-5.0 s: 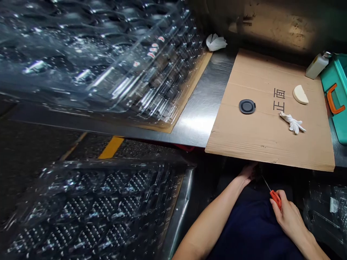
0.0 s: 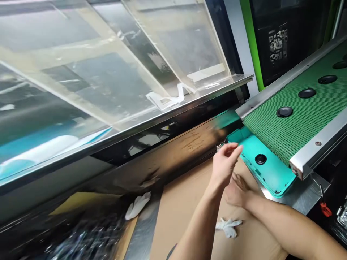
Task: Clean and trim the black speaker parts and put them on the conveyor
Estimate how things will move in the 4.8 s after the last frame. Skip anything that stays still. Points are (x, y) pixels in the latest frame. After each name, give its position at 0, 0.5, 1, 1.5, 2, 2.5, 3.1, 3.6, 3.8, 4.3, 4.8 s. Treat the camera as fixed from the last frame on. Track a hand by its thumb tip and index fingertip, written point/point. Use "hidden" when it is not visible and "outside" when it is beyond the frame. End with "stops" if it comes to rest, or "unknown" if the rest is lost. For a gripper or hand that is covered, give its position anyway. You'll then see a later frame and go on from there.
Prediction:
black round speaker part: hidden (193, 209) (194, 203) (198, 196) (198, 197) (200, 199) (207, 200) (203, 203) (206, 199) (200, 201) (195, 205)
cream half-round sponge: hidden (211, 192) (192, 199) (197, 194) (219, 185) (196, 208) (196, 204) (193, 204) (197, 200) (213, 187) (212, 189)
left hand: (242, 147)/(239, 148) (181, 197)/(194, 203) (191, 196)/(197, 191) (194, 195)/(197, 191) (189, 198)/(195, 188) (192, 195)/(199, 186) (198, 193)/(206, 189) (199, 194)/(207, 186) (200, 194)/(206, 186) (193, 197)/(201, 189) (211, 201)/(177, 197)

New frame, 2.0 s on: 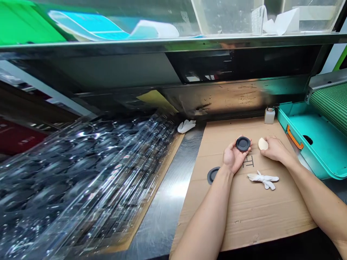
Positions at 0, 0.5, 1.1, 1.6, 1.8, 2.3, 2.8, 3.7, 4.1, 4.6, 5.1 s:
black round speaker part: (243, 144) (244, 146) (248, 150) (244, 150) (247, 150) (246, 147) (251, 145) (232, 144) (249, 147) (248, 147) (247, 152)
cream half-round sponge: (263, 144) (251, 149) (251, 145) (247, 145) (251, 143) (262, 141) stops
white wiping cloth: (264, 180) (264, 180) (264, 180) (264, 180) (264, 180) (264, 180) (264, 180) (264, 180) (252, 153) (254, 158) (260, 142)
left hand: (237, 140)/(243, 135) (240, 139)/(247, 136) (243, 141)/(251, 141) (242, 143)/(251, 140) (243, 143)/(250, 139) (242, 141)/(248, 139) (262, 151)/(243, 131) (224, 140)/(235, 135) (243, 140)/(253, 138) (243, 142)/(251, 142) (237, 140)/(253, 146)
right hand: (264, 150)/(264, 142) (250, 149)/(247, 145) (251, 145)/(249, 142) (250, 144)/(253, 140) (251, 144)/(254, 141) (261, 141)/(264, 139) (261, 141)/(263, 139) (256, 182)/(257, 178) (252, 145)/(251, 148) (252, 148)/(252, 150) (258, 139)/(257, 141)

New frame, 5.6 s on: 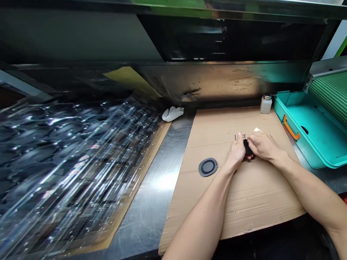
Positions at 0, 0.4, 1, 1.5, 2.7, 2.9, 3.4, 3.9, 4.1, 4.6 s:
black round speaker part: (247, 148) (247, 148) (249, 149) (249, 149) (239, 142) (244, 143) (235, 139) (237, 133) (237, 133) hidden
white wiping cloth: hidden hidden hidden hidden (243, 143) (247, 139) (245, 145) (246, 150) (246, 152) (247, 157)
left hand: (241, 131)/(252, 147) (239, 131)/(252, 147) (244, 132)/(253, 152) (244, 132)/(254, 150) (232, 131)/(241, 139) (234, 129)/(243, 140) (225, 130)/(240, 132) (249, 135)/(231, 123) (249, 136)/(233, 122) (239, 131)/(239, 140)
right hand: (249, 141)/(248, 144) (249, 141)/(249, 144) (249, 142)/(249, 145) (250, 142)/(250, 145) (242, 141)/(241, 143) (245, 140)/(244, 143) (245, 143)/(245, 146) (246, 151)/(245, 152) (246, 150)/(247, 152) (241, 154)/(249, 159)

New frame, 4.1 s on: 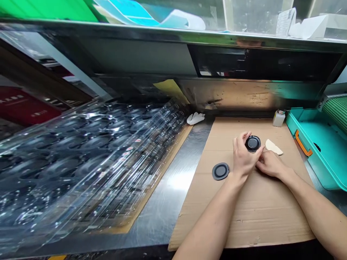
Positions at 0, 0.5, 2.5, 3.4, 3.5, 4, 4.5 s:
black round speaker part: (253, 143) hidden hidden (212, 180) stops
black round speaker part: hidden hidden (309, 129) (252, 145) (251, 146) (252, 146) (253, 147)
cream half-round sponge: (274, 147) (274, 147) hidden (252, 146) (257, 139) (268, 141) (259, 154)
white wiping cloth: (255, 162) (256, 167) (255, 171) stops
left hand: (262, 147)/(249, 133) (253, 141)/(252, 149) (317, 133)/(310, 129) (248, 140)/(258, 140) (248, 140)/(258, 140) (244, 141)/(255, 140) (250, 140)/(257, 143)
right hand: (257, 160)/(257, 161) (253, 163)/(259, 169) (273, 147)/(271, 142) (250, 151)/(248, 141) (251, 149)/(251, 140) (263, 144)/(266, 133) (258, 150)/(256, 149)

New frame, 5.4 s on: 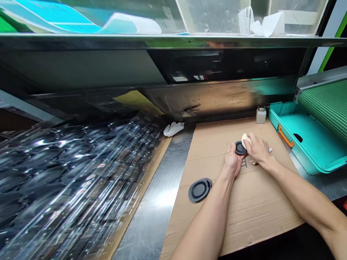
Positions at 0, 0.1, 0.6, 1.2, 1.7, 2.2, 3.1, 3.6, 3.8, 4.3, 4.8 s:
cream half-round sponge: (246, 140) (239, 147) (263, 144) stops
white wiping cloth: (260, 158) (260, 158) (256, 159) (258, 129) (260, 105) (259, 105) (228, 147) (239, 145) (241, 145) (247, 144) (253, 143)
left hand: (234, 143)/(241, 143) (234, 143)/(241, 143) (226, 141)/(235, 138) (231, 140)/(242, 141) (233, 138)/(245, 141) (229, 138)/(244, 140) (233, 139)/(244, 147) unknown
right hand: (242, 145)/(244, 143) (241, 146)/(243, 143) (255, 154)/(255, 149) (260, 132)/(259, 127) (265, 107)/(264, 107) (265, 105)/(264, 105) (243, 145)/(241, 144) (244, 146)/(244, 147) (245, 146)/(245, 148) (244, 147)/(244, 149) (250, 141)/(247, 140)

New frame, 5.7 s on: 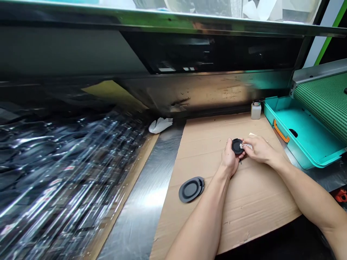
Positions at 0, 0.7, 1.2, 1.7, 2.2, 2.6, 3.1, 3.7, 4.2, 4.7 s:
black round speaker part: (237, 147) (233, 144) (233, 144) (235, 144) (233, 147) (229, 144) (236, 147) (233, 146) (221, 144) (229, 142)
cream half-round sponge: (253, 136) (253, 136) (253, 136) (253, 136) (253, 136) (253, 136) (253, 136) (253, 136) (254, 139) (234, 135)
white wiping cloth: (245, 146) (239, 149) (233, 148) (238, 142) (238, 150) (238, 156) (240, 141) (235, 163) (251, 174) (251, 174)
left hand: (231, 136)/(241, 141) (227, 138)/(239, 137) (228, 138)/(238, 137) (227, 139)/(238, 136) (228, 139)/(240, 138) (219, 138)/(234, 138) (227, 138)/(240, 140) (223, 138)/(238, 139) (216, 140)/(223, 136) (225, 138)/(234, 132)
right hand: (242, 147)/(240, 150) (237, 148)/(233, 149) (236, 146)/(233, 148) (237, 147)/(235, 148) (232, 142)/(232, 144) (239, 156)/(237, 158) (240, 141)/(239, 142) (236, 161)/(235, 164) (250, 142)/(250, 135) (231, 146)/(229, 140)

